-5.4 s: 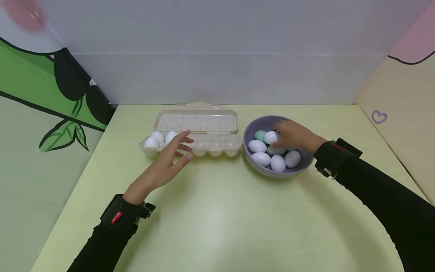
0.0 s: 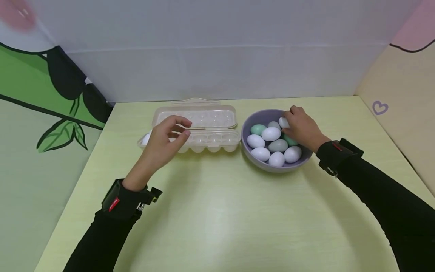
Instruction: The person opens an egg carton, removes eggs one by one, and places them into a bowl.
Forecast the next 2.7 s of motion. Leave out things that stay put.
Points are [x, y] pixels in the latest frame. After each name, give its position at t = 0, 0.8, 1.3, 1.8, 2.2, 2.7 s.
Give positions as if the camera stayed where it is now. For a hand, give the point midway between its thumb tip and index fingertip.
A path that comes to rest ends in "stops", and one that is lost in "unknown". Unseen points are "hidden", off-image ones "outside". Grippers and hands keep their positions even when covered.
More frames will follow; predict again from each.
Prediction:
white egg: [147, 140] [147, 140] [152, 139] [155, 127] [178, 118] [222, 142]
left hand: [184, 128] [162, 117] [148, 140] [151, 128] [175, 119] [218, 137]
right hand: [277, 125] [260, 117] [241, 135] [245, 129] [237, 130] [215, 142]

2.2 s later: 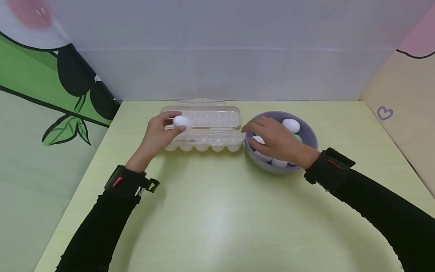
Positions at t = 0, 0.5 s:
white egg: [181, 122] [223, 149]
left hand: [178, 122] [220, 143]
right hand: [239, 136] [216, 148]

